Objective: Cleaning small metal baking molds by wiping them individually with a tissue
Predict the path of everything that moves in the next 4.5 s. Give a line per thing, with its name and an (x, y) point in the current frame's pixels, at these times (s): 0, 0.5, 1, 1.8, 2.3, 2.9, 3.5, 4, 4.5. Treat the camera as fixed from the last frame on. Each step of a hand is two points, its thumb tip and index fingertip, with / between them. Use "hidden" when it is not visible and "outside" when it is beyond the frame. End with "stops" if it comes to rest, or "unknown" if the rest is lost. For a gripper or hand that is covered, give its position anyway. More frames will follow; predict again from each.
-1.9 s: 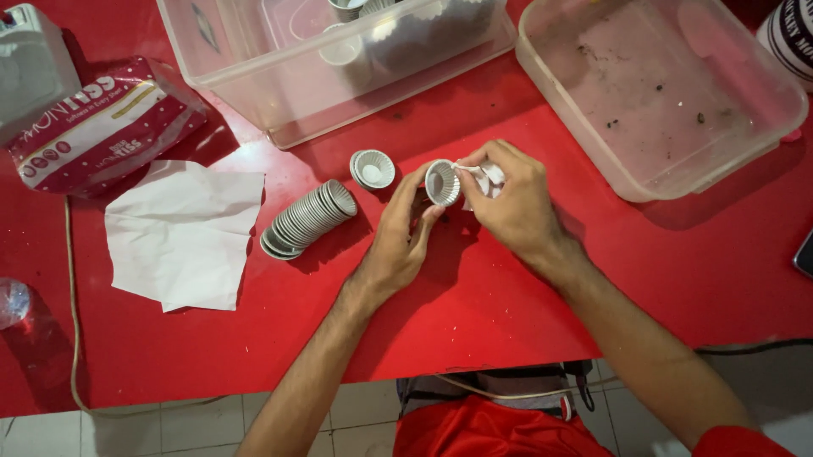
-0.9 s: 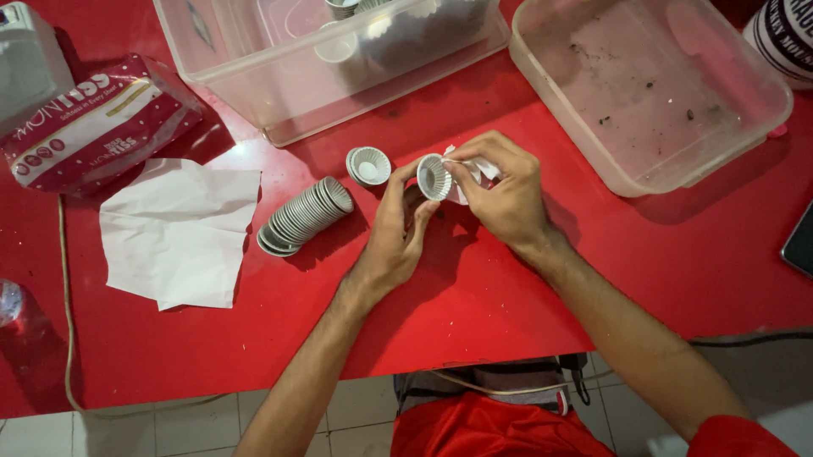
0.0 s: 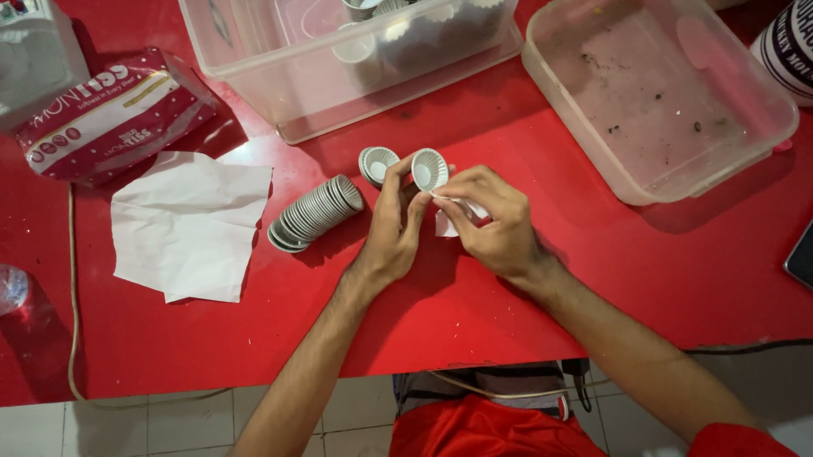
small fluted metal mold: (429, 170) (448, 197) (445, 183) (465, 192) (471, 182) stops
small fluted metal mold: (381, 164) (381, 164) (381, 164) (381, 164) (381, 164) (386, 165) (405, 159) (463, 204) (459, 262)
crumpled white tissue: (461, 215) (480, 198) (495, 175) (508, 187) (511, 181) (512, 178) (530, 170) stops
left hand: (428, 194)/(426, 157) (444, 208)/(464, 179) (437, 203)/(438, 160) (463, 212)/(458, 171) (436, 189)/(429, 156) (403, 182)/(365, 150) (421, 179)/(386, 146) (475, 234)/(451, 180) (474, 282)/(444, 247)
right hand: (435, 199)/(433, 194) (447, 180)/(453, 178) (476, 158)/(472, 151) (478, 188)/(484, 188) (486, 176)/(494, 179) (483, 172)/(488, 170) (507, 151)/(506, 151) (514, 149)/(510, 145) (519, 151)/(510, 145)

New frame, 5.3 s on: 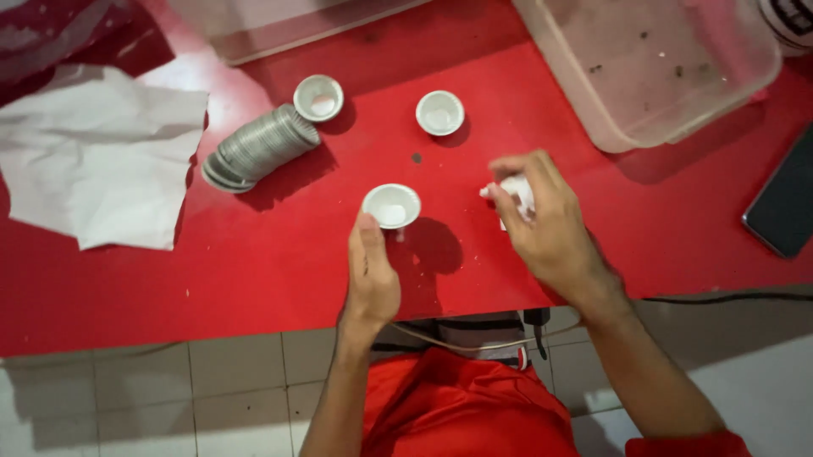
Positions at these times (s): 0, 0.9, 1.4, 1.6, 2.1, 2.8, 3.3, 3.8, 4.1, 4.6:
small fluted metal mold: (391, 206) (391, 213) (408, 230) (414, 238) (408, 236) (415, 253) (419, 245) (424, 244) (426, 246) (429, 252)
crumpled white tissue: (516, 198) (500, 232) (484, 236) (443, 233) (428, 256) (452, 255) (437, 237) (451, 264) (454, 247) (460, 269)
left hand: (365, 229)/(393, 209) (362, 220)/(398, 182) (375, 231)/(418, 227) (389, 229)/(424, 237) (384, 229)/(411, 251) (390, 235)/(419, 256) (396, 229)/(424, 240) (400, 231)/(426, 246) (405, 230)/(429, 244) (404, 237)/(429, 254)
right hand: (491, 188)/(491, 169) (525, 228)/(506, 210) (487, 248)/(493, 217) (441, 239)/(442, 221) (405, 258)/(399, 248) (432, 255)/(428, 243) (416, 234)/(415, 221) (425, 263)/(418, 256) (435, 242)/(425, 235) (441, 269)/(433, 258)

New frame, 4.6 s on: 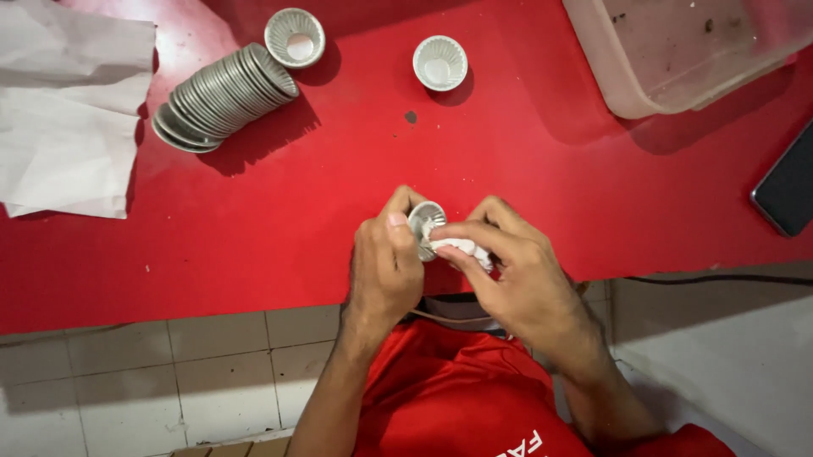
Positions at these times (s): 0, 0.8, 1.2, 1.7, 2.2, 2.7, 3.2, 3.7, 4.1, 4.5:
small fluted metal mold: (426, 227) (428, 231) (424, 224) (433, 237) (429, 235) (427, 226) (435, 211) stops
crumpled white tissue: (460, 248) (456, 234) (453, 251) (465, 256) (455, 262) (459, 247) (463, 248) (460, 253) (463, 237) (474, 228)
left hand: (399, 211)/(425, 229) (405, 208)/(428, 232) (399, 208)/(421, 235) (408, 214)/(431, 240) (404, 215)/(431, 241) (404, 209)/(430, 227) (419, 221)/(435, 192) (434, 225)/(428, 196) stops
right hand: (439, 247)/(430, 234) (447, 235)/(435, 223) (420, 253)/(417, 246) (444, 247)/(438, 232) (440, 264)/(428, 248) (442, 247)/(431, 231) (442, 245)/(437, 219) (447, 239)/(435, 224) (462, 232)/(438, 222) (462, 238)/(437, 228)

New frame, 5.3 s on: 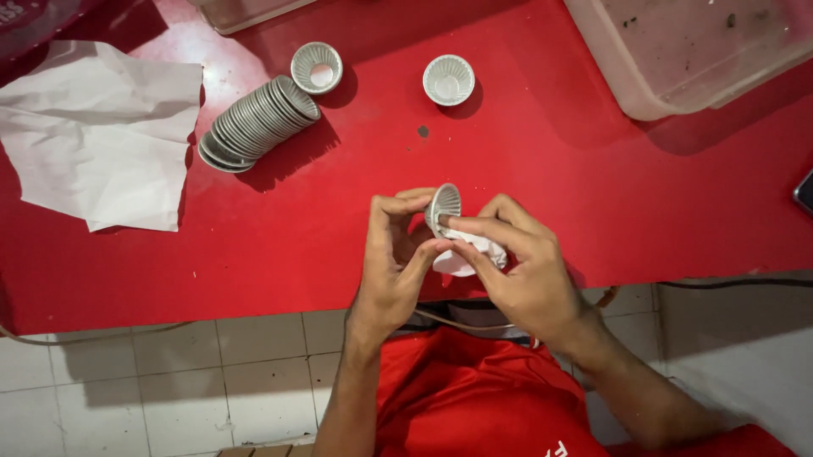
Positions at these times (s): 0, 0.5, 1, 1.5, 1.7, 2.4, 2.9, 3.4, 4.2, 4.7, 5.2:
small fluted metal mold: (443, 211) (453, 217) (446, 215) (444, 212) (440, 212) (439, 219) (441, 216) (441, 218) (423, 241) (418, 241) (417, 222)
crumpled white tissue: (470, 253) (489, 234) (485, 230) (481, 225) (468, 253) (468, 261) (470, 253) (470, 251) (443, 286) (438, 284) (442, 258)
left hand: (446, 238)/(426, 209) (455, 238)/(446, 192) (450, 229)/(448, 193) (444, 224)/(443, 189) (447, 228)/(442, 193) (442, 227)/(440, 194) (440, 223)/(442, 194) (429, 219)/(437, 194) (396, 223)/(427, 232) (392, 229)/(418, 231) (392, 227)/(416, 219)
right hand: (456, 241)/(443, 224) (490, 234)/(461, 219) (481, 237)/(455, 228) (473, 234)/(449, 233) (459, 241)/(441, 232) (456, 247)/(440, 237) (462, 246)/(443, 235) (450, 242)/(435, 231) (419, 274)/(407, 261) (416, 269)/(409, 254) (418, 246)/(410, 241)

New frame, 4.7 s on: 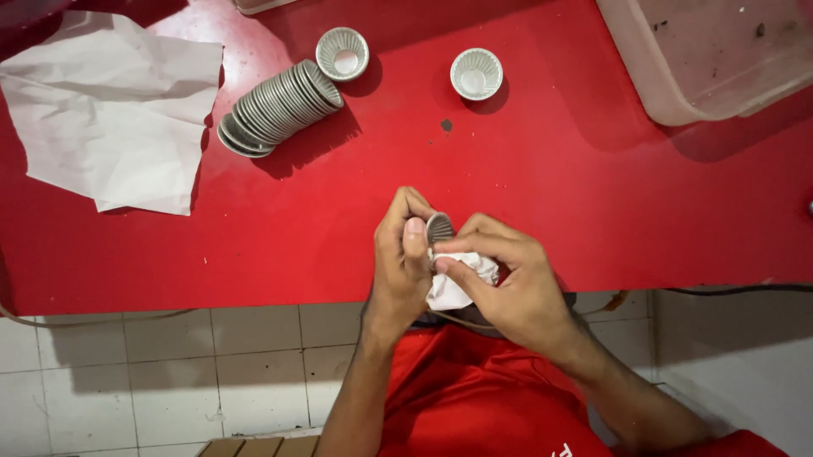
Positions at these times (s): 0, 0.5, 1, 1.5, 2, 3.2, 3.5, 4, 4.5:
small fluted metal mold: (438, 234) (439, 214) (457, 209) (442, 228) (448, 232) (438, 234) stops
crumpled white tissue: (459, 278) (463, 252) (476, 252) (480, 270) (484, 275) (469, 246) (478, 244) (463, 252) (463, 245)
left hand: (415, 220)/(437, 224) (416, 218)/(437, 211) (444, 224)/(444, 195) (442, 252)/(434, 193) (449, 261)/(441, 214) (442, 262)/(439, 218) stops
right hand: (436, 262)/(429, 246) (440, 239)/(430, 233) (452, 242)/(447, 223) (464, 256)/(452, 249) (459, 264)/(443, 252) (437, 246)/(437, 240) (464, 240)/(447, 232) (447, 244)/(437, 238) (448, 242)/(441, 234)

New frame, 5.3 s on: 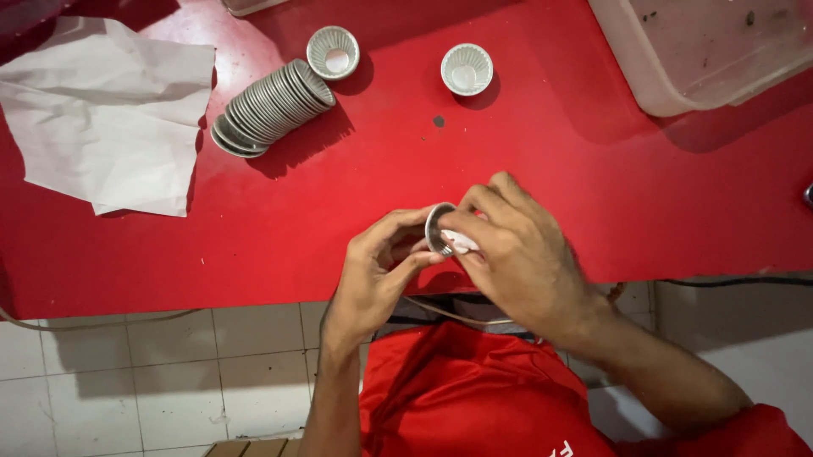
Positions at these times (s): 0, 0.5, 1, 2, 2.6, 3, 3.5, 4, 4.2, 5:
crumpled white tissue: (459, 241) (461, 244) (464, 244) (459, 239) (467, 248) (463, 245) (468, 229) (474, 240) (472, 246) (479, 239)
right hand: (446, 238)/(440, 230) (438, 252)/(428, 243) (436, 243)/(424, 229) (430, 238)/(420, 230) (440, 253)/(426, 242) (439, 252)/(426, 241) (452, 247)/(438, 231) (440, 242)/(431, 230) (432, 256)/(424, 247) (445, 244)/(440, 230)

